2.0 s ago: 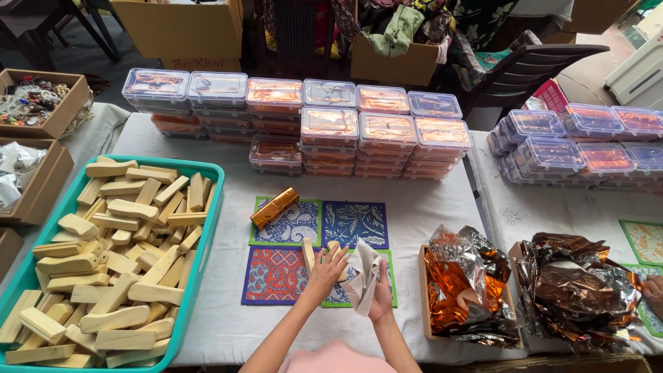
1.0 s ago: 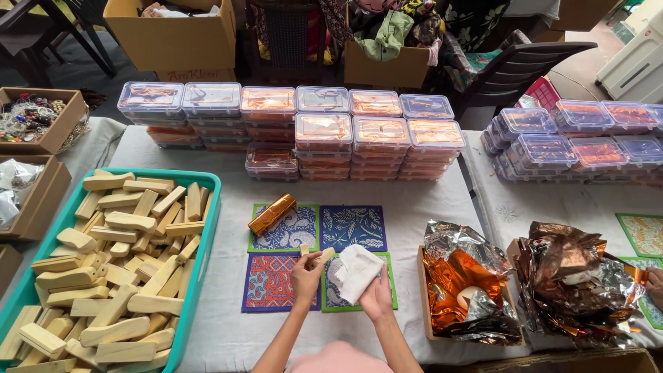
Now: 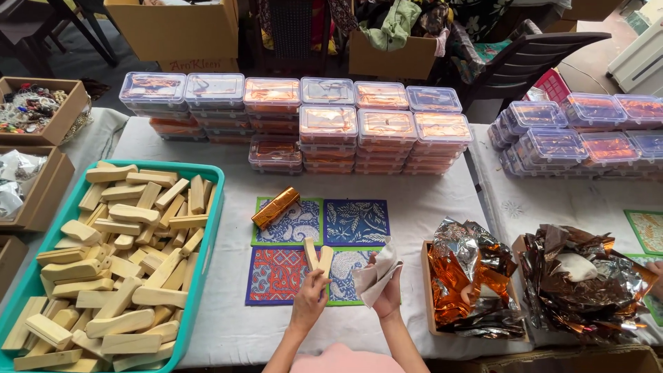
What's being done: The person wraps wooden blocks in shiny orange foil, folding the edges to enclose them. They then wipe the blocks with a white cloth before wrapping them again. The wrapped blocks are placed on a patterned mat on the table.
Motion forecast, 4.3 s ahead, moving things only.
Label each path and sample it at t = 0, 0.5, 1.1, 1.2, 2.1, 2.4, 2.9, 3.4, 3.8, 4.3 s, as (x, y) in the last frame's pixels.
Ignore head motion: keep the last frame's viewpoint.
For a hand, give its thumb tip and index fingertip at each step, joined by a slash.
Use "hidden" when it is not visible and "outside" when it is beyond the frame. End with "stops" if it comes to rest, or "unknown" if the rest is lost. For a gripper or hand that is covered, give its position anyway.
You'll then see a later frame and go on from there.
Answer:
white cloth: (377, 276) (385, 283) (379, 268) (379, 268) (369, 266) (348, 282) (372, 277) (354, 283) (367, 278) (358, 285)
pale wooden block: (324, 262) (335, 263) (337, 253) (337, 254) (362, 281) (344, 249) (366, 289) (352, 254) (354, 272) (356, 268)
left hand: (325, 289)/(328, 278) (332, 286)/(327, 269) (345, 279)/(343, 257) (347, 280)/(344, 255) (367, 299)/(363, 275) (349, 272)/(334, 241) (366, 293)/(367, 275) (345, 285)/(335, 249) (348, 272)/(347, 258) (358, 291)/(329, 252)
right hand: (401, 262)/(376, 253) (391, 267)/(380, 263) (395, 259)/(378, 244) (396, 262)/(378, 247) (383, 254)/(364, 255) (353, 259)/(343, 257) (380, 262)/(365, 262) (360, 261)/(348, 262) (376, 261)/(368, 260) (366, 261)/(350, 266)

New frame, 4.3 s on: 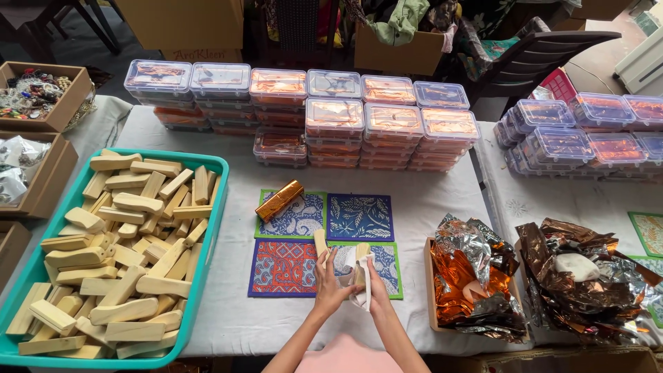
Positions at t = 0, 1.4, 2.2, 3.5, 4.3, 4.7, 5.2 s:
pale wooden block: (360, 264) (344, 259) (354, 251) (341, 259) (354, 245) (344, 254) (335, 250)
pale wooden block: (320, 242) (320, 242) (320, 242) (320, 242) (321, 247) (315, 248) (354, 268)
left hand: (362, 288)/(334, 248) (348, 266)/(336, 247) (360, 277)/(340, 249) (350, 273)/(325, 241) (344, 276)/(329, 254) (323, 269)/(319, 259) (350, 280)/(338, 260)

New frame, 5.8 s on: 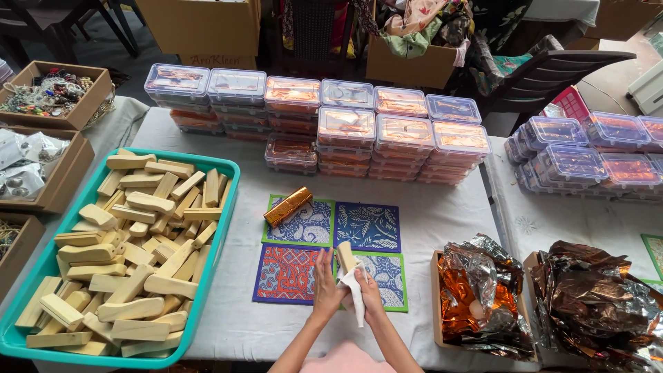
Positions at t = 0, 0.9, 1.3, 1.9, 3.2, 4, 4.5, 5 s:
white cloth: (354, 290) (357, 289) (360, 286) (371, 278) (344, 281) (239, 272) stops
pale wooden block: (347, 258) (347, 257) (340, 270) (361, 286) (376, 259) (377, 256) (376, 256) (373, 263)
left hand: (353, 282)/(331, 247) (358, 286)/(334, 253) (349, 279)/(336, 257) (368, 305)/(358, 280) (347, 286)/(340, 272) (282, 275)/(272, 260) (290, 271)/(279, 259) (354, 281)/(344, 265)
right hand: (358, 269)/(349, 267) (360, 269)/(350, 267) (369, 266)/(358, 268) (383, 267)/(373, 264) (350, 276)/(343, 262) (365, 280)/(374, 259) (366, 283)/(369, 265) (373, 282)/(372, 276)

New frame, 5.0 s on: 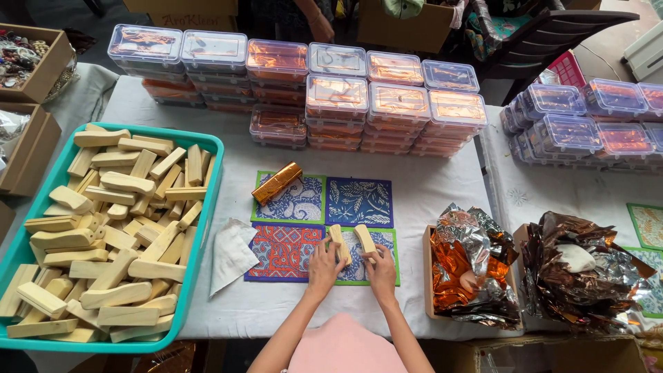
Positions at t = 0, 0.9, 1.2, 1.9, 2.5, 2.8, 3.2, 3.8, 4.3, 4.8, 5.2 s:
pale wooden block: (366, 241) (358, 243) (344, 241) stops
left hand: (346, 259)/(336, 243) (342, 254)/(328, 239) (343, 247)/(338, 239) (332, 253)/(339, 230) (326, 256)/(331, 234) (325, 253)/(335, 233) (329, 254)/(337, 234) (329, 253)/(335, 234) (326, 253)/(335, 234) (327, 254)/(334, 234) (327, 248)/(328, 233)
right hand: (365, 260)/(364, 254) (359, 257)/(364, 244) (345, 262)/(348, 248) (358, 255)/(364, 240) (348, 251)/(343, 232) (352, 251)/(348, 232) (354, 253)/(352, 235) (354, 254)/(349, 234) (353, 255)/(351, 237) (350, 256)/(349, 238) (352, 244)/(353, 231)

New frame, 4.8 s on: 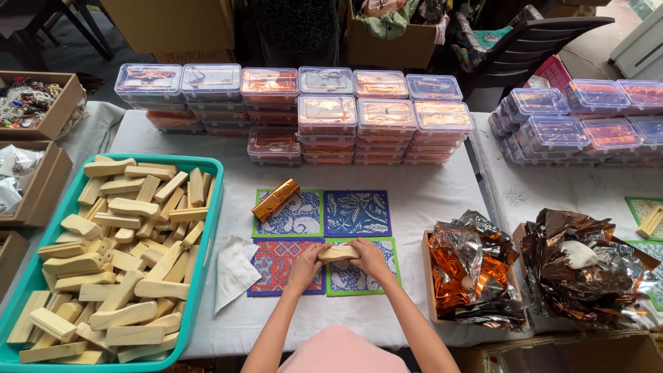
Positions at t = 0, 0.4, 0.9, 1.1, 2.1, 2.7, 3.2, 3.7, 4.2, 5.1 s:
left hand: (325, 262)/(331, 242) (325, 256)/(325, 241) (326, 259)/(328, 237) (321, 262)/(325, 243) (323, 260)/(326, 244) (327, 265)/(326, 245) (327, 264)/(326, 246) (327, 260)/(326, 241) (327, 259)/(327, 240) (309, 267)/(311, 259)
right hand: (348, 263)/(345, 245) (349, 251)/(350, 238) (352, 259)/(346, 234) (348, 265)/(345, 242) (344, 262)/(340, 245) (345, 265)/(340, 247) (349, 263)/(346, 246) (385, 264)/(387, 249) (455, 272)/(460, 264) (445, 282)/(472, 272)

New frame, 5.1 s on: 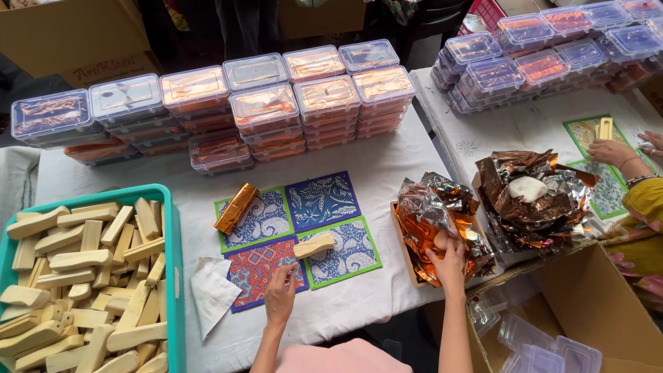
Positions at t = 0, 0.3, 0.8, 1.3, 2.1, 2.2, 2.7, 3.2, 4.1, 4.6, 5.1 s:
pale wooden block: (315, 248) (315, 248) (315, 248) (315, 248) (315, 248) (315, 248) (315, 248) (315, 248) (313, 257) (327, 256) (321, 248)
pale wooden block: (313, 242) (313, 242) (313, 242) (313, 242) (313, 242) (313, 242) (313, 242) (313, 242) (312, 252) (329, 251) (326, 242)
orange and silver foil sheet: hidden hidden (435, 206) (436, 206) (323, 240) (326, 235) (325, 245) (294, 239) (253, 266) (269, 265) (296, 235)
round pale stone: (442, 240) (447, 236) (447, 233) (458, 232) stops
left hand: (294, 273)/(294, 265) (304, 278)/(304, 269) (420, 229)/(417, 212) (417, 198)/(411, 200) (374, 261)/(367, 244) (377, 269)/(375, 270) (314, 288)/(316, 280) (322, 288)/(321, 263) (289, 282)/(282, 256) (295, 280)/(298, 253) (343, 280)/(335, 259)
right hand: (426, 249)/(448, 233) (445, 239)/(457, 235) (431, 239)/(455, 226) (446, 239)/(465, 219) (399, 238)/(388, 229) (378, 246)/(367, 233) (347, 255)/(347, 253) (330, 267)/(331, 259) (325, 264)/(318, 240) (334, 263)/(338, 249) (327, 259)/(328, 246)

